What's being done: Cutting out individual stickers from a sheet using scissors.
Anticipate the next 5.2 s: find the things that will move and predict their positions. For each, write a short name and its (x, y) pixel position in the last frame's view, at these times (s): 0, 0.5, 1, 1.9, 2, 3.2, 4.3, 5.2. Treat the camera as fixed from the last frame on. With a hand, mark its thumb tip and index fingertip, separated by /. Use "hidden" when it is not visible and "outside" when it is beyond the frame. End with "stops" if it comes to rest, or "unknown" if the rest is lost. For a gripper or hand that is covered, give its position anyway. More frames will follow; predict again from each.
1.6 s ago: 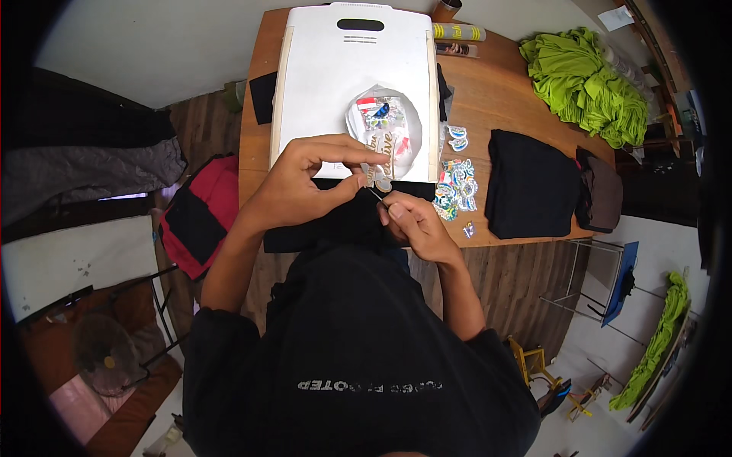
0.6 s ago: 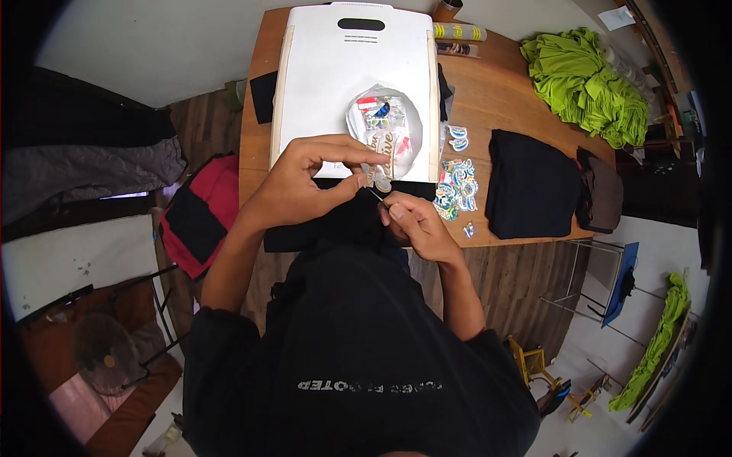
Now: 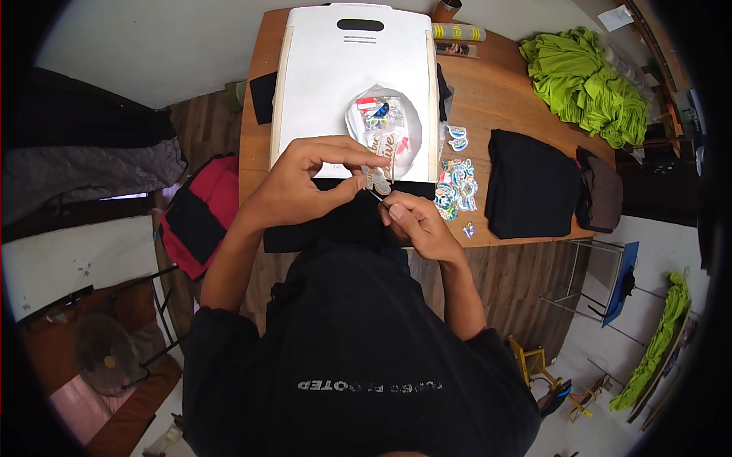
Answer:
clear sticker with gold script lettering: (381, 160) (380, 161) (375, 136) (369, 133) (369, 133) (368, 135) (359, 136) (345, 139)
small black thread-snip scissors: (381, 200) (385, 196) (390, 192) (384, 182) (385, 182) (384, 185) (371, 183) (356, 179)
left hand: (355, 179)/(383, 160) (353, 179)/(381, 160) (357, 155)/(372, 124) (356, 158)/(360, 120) (356, 158)/(361, 120) (353, 160)/(358, 125) (341, 158)/(350, 122) (327, 153)/(336, 119)

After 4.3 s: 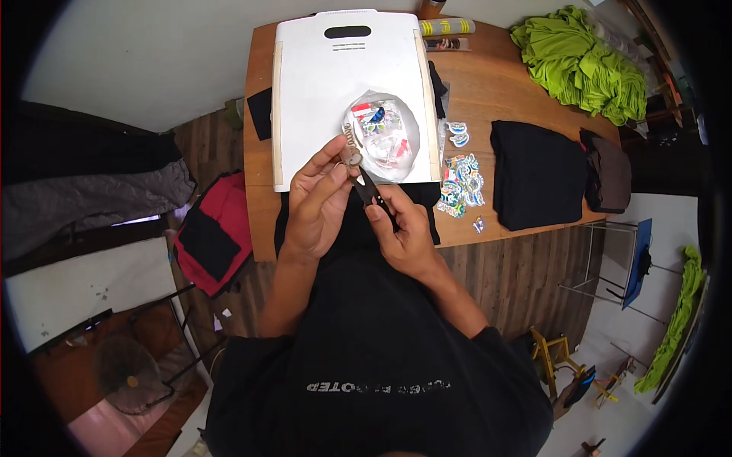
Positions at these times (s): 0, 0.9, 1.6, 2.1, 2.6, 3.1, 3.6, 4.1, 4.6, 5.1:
small black thread-snip scissors: (368, 191) (353, 189) stops
left hand: (336, 170)/(341, 134) (322, 167)/(328, 132) stops
right hand: (365, 206)/(364, 192) (356, 208)/(353, 190) (359, 204)/(346, 197) (361, 203)/(344, 202) (357, 208)/(348, 195) (357, 208)/(346, 196) (360, 202)/(343, 199) (359, 204)/(344, 201) (362, 203)/(343, 202) (362, 203)/(344, 209)

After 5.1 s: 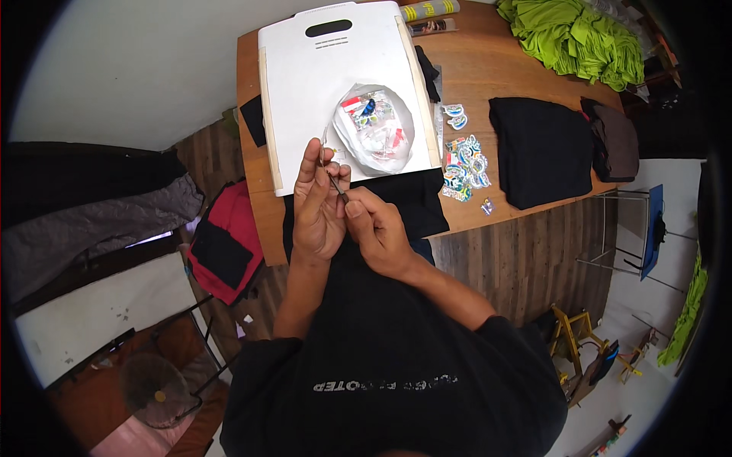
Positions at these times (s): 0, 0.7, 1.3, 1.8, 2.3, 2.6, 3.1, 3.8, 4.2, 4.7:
clear sticker with gold script lettering: (323, 149) (322, 149) (324, 151) (323, 151) (327, 151) (331, 153) (340, 140) (376, 152) (396, 154) (406, 142)
small black thread-snip scissors: (339, 189) (342, 188) (340, 192) (341, 192) (369, 186) (374, 177) (386, 156) (419, 143) (431, 149) (448, 137)
left hand: (315, 176)/(310, 135) (313, 173)/(307, 135) (315, 178)/(310, 136) (315, 179)/(309, 136) (326, 181)/(318, 142) (315, 176)/(322, 144) (300, 166)/(327, 134) (375, 167)/(369, 147) (391, 174)/(386, 151) (399, 164)/(375, 132)
right hand: (352, 201)/(337, 208) (352, 207)/(338, 198) (346, 208)/(338, 197) (345, 208)/(338, 195) (372, 198)/(359, 198) (375, 193)/(368, 186) (380, 170)/(380, 171) (408, 145)/(397, 147) (403, 150)/(399, 155) (417, 139)/(412, 140)

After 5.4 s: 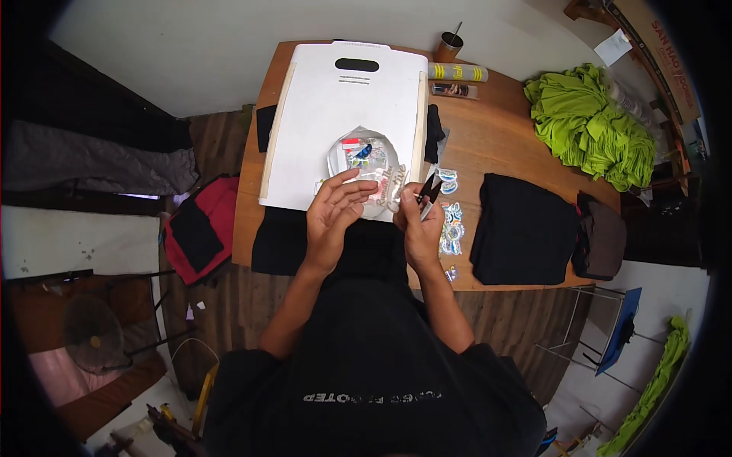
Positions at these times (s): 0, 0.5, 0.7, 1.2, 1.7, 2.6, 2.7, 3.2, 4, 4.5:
clear sticker with gold script lettering: (392, 187) (420, 192) (416, 190) (398, 187) (383, 201) hidden hidden hidden hidden hidden
small black thread-snip scissors: (429, 193) (449, 203) (447, 199) (429, 200) (431, 210) (464, 245) (458, 243) (454, 237) (440, 224) (440, 218)
left hand: (358, 197)/(354, 166) (366, 176)/(358, 156) (364, 167)/(365, 156) (383, 194)/(382, 181) (367, 201)/(367, 192) (373, 249)/(376, 240) (371, 247)/(374, 239) (363, 234)/(366, 229) (365, 234)/(367, 225) (385, 230)/(385, 213)
right hand: (405, 185)/(401, 191) (428, 194)/(422, 197) (427, 189)/(424, 196) (402, 192)/(398, 191) (412, 198)/(402, 208) (452, 237)/(452, 238) (451, 234)/(452, 235) (447, 231)/(453, 224) (432, 222)/(440, 216) (418, 208)/(429, 199)

